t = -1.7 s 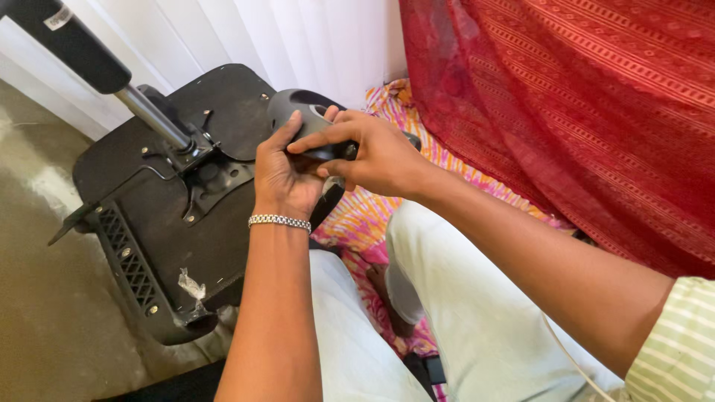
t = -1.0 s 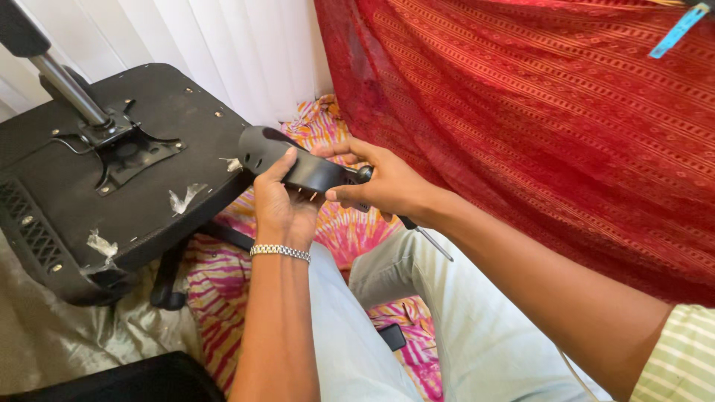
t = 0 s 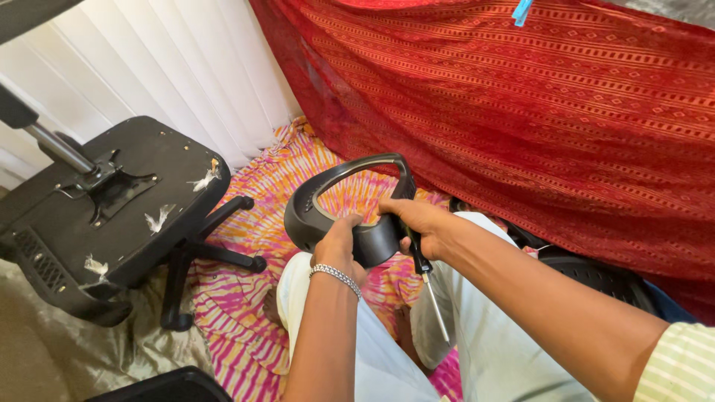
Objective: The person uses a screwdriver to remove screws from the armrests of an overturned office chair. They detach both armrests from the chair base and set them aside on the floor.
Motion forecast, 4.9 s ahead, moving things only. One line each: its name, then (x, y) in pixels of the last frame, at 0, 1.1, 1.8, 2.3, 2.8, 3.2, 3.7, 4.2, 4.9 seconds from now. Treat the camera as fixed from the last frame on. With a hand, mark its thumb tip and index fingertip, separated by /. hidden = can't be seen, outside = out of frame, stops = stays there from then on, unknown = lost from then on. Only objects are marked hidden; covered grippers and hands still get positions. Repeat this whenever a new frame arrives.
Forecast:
black loop armrest: (349, 210) (436, 215) (406, 216) (371, 223) (381, 214) (378, 253) stops
black-handled screwdriver: (423, 268) (479, 297) (465, 306) (448, 308) (451, 309) (445, 288) (454, 287) (451, 291) (454, 296)
left hand: (358, 212)/(353, 221) (412, 245)/(409, 253) (401, 274)/(404, 275) (360, 271)/(367, 266) (365, 247)/(379, 251) (375, 248)/(386, 258) (373, 251)/(387, 257) (377, 250)/(390, 255) (389, 250)/(402, 255)
right hand: (377, 203)/(383, 216) (424, 245)/(435, 258) (423, 265)/(424, 271) (419, 267)/(416, 271) (424, 269)/(419, 274) (421, 242)/(417, 247) (425, 242)/(422, 248) (420, 246)/(416, 254) (413, 257)/(407, 263)

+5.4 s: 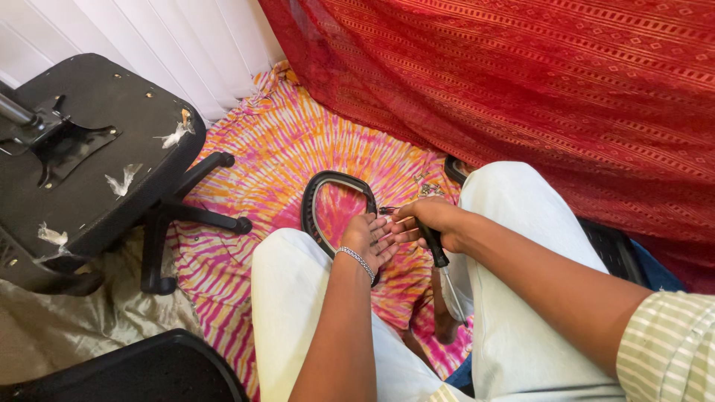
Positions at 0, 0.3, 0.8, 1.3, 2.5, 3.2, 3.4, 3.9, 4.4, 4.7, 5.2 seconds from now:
black loop armrest: (458, 170) (458, 170) (458, 170) (458, 170) (458, 170) (431, 150) (434, 155) (433, 159) (406, 155) (344, 191) (150, 229)
black-handled screwdriver: (440, 258) (445, 258) (443, 256) (449, 255) (493, 250) (465, 223) (464, 223) (476, 235) (466, 225) (420, 203) (378, 204)
left hand: (371, 215)/(387, 219) (372, 216)/(387, 220) (373, 218)/(387, 222) (380, 215)/(394, 221) (456, 205)/(463, 210) (427, 194)/(435, 195) (425, 190)/(435, 195) (434, 204)/(442, 210) (417, 191)/(413, 196) (374, 181)/(372, 192) (285, 150)/(300, 158)
right hand: (397, 213)/(393, 222) (405, 211)/(399, 219) (406, 208)/(402, 214) (417, 206)/(411, 213) (471, 210)/(466, 214) (443, 199)/(445, 189) (441, 201)/(444, 188) (444, 212)/(441, 208) (427, 210)/(420, 201) (390, 211)/(378, 199) (309, 174)/(306, 174)

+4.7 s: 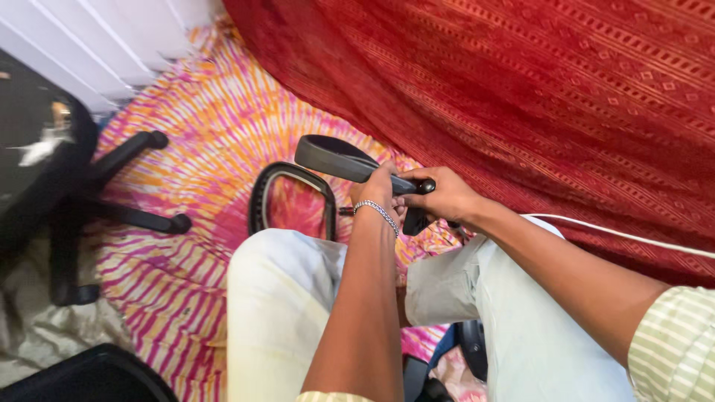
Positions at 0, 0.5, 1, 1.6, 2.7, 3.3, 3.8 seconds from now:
black loop armrest: (363, 173) (247, 136) (194, 157) (178, 229) (134, 199) (164, 190) (205, 182)
black-handled screwdriver: (436, 201) (394, 193) (349, 195) (290, 199) (312, 214) (364, 218) (348, 213)
left hand: (394, 166)/(390, 177) (313, 114)/(326, 127) (159, 10)/(271, 27) (351, 11)/(369, 9) (153, 115)/(158, 128) (75, 199)/(90, 210) (102, 208)/(112, 217)
right hand: (403, 201)/(395, 186) (331, 145)/(328, 144) (303, 152)/(303, 150) (244, 203)/(247, 186) (216, 195)/(210, 168) (294, 126)/(310, 167) (296, 131)/(307, 140)

